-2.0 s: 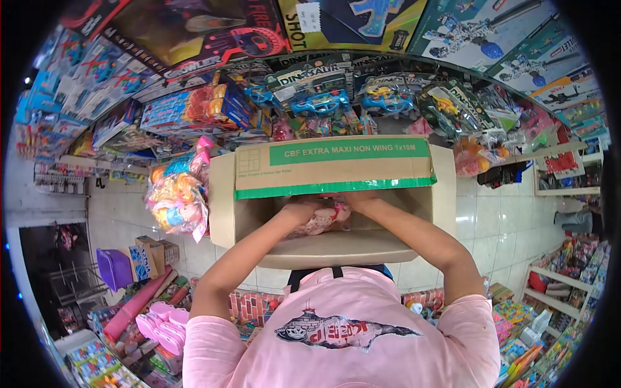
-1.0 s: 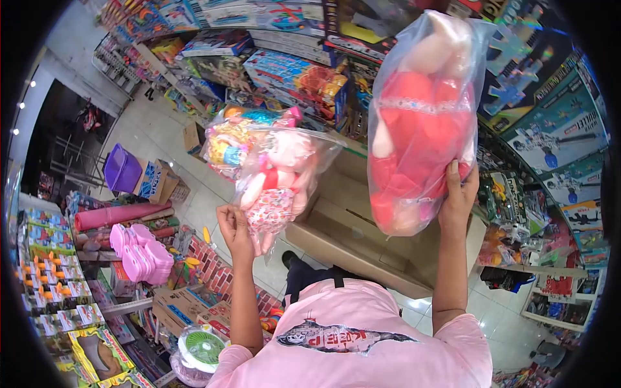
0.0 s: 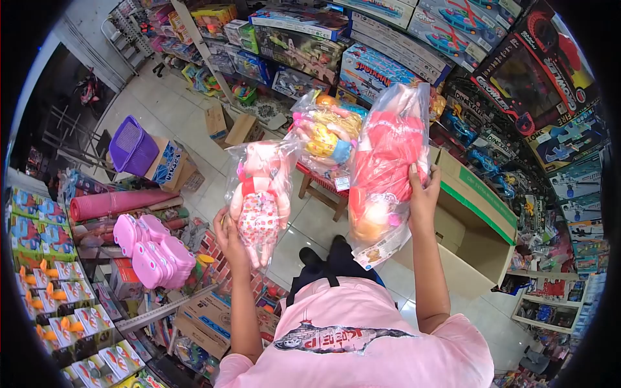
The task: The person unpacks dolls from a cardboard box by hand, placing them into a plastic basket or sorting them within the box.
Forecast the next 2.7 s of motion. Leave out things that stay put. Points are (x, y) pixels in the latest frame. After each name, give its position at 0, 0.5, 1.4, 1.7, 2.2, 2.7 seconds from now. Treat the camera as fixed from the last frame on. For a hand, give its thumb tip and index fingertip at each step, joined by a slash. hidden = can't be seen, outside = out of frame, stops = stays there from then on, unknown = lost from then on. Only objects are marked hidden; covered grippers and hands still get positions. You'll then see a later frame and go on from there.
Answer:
bagged doll in floral dress: (261, 202) (313, 113) (323, 115) (316, 114) (316, 116) (317, 130)
bagged doll in red dress: (390, 167) (378, 137) (361, 120) (351, 121) (353, 129) (361, 143)
left hand: (228, 218)/(226, 210) (282, 112)/(284, 104) (317, 107)/(324, 97) (310, 103)/(319, 96) (307, 100)/(316, 94) (291, 102)/(294, 109)
right hand: (414, 166)/(423, 163) (405, 125)/(403, 126) (353, 119)/(377, 106) (350, 122)/(373, 113) (357, 128)/(375, 120) (371, 191)/(370, 198)

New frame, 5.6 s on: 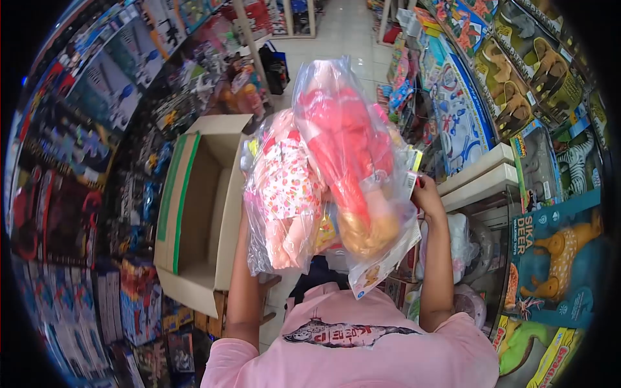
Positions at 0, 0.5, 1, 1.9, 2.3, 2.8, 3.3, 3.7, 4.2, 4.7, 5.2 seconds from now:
bagged doll in floral dress: (286, 186) (312, 146) (322, 100) (326, 102) (330, 110) (334, 104) (334, 104) (334, 104) (334, 104) hidden hidden
bagged doll in red dress: (344, 155) (355, 133) (353, 91) (348, 95) (348, 101) (349, 97) (349, 97) (349, 97) (349, 97) hidden hidden
cardboard box with green tape: (201, 215) (201, 215) (201, 215) (201, 215) (201, 215) (201, 215) (201, 215) (201, 215) (201, 215) (201, 215) (216, 205)
red plastic basket of bagged dolls: (328, 189) (339, 149) (342, 99) (341, 98) (341, 106) (336, 100) stops
right hand: (407, 182)/(404, 179) (395, 161)/(396, 152) (386, 112)/(386, 107) (372, 98)/(372, 108) (367, 105)/(367, 116) (368, 108)/(372, 114) (365, 100)/(367, 103) (367, 91)/(368, 95) (343, 107)/(343, 110) (276, 134)/(272, 136) (219, 124)/(212, 128)

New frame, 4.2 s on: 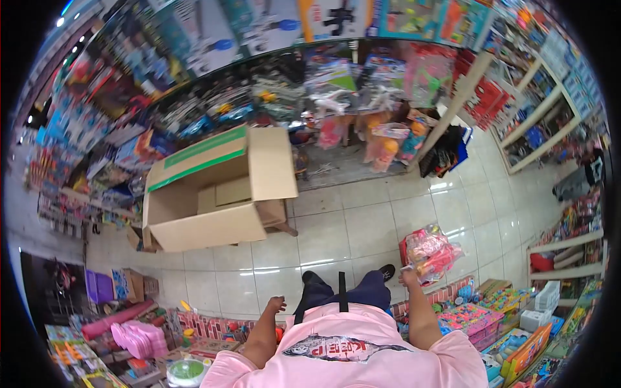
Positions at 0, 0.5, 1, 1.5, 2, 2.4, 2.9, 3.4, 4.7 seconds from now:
cardboard box with green tape: (219, 189) (219, 189) (222, 193) (204, 186) (199, 189) (178, 208) (151, 250) (123, 267) (105, 258)
left hand: (285, 295)/(285, 298) (227, 280)/(230, 277) (182, 252)/(174, 253) (149, 210)/(140, 225) (151, 218)/(142, 228) (141, 260)/(138, 258) (137, 301)/(139, 302) (121, 313)/(123, 316) (98, 287)/(97, 289)
right hand: (401, 272)/(400, 271) (314, 220)/(314, 215) (275, 162)/(277, 152) (236, 160)/(248, 133) (230, 148)/(238, 134) (193, 151)/(194, 149) (144, 210)/(141, 197) (109, 231)/(108, 220) (101, 233)/(103, 224)

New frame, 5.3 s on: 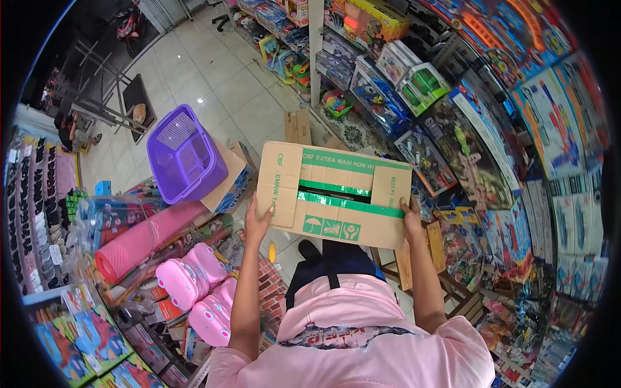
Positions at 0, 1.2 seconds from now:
cardboard box with green tape: (334, 194) (319, 145)
left hand: (272, 208)/(256, 192) (278, 199)/(268, 194)
right hand: (401, 199)/(405, 192) (372, 182)/(373, 186)

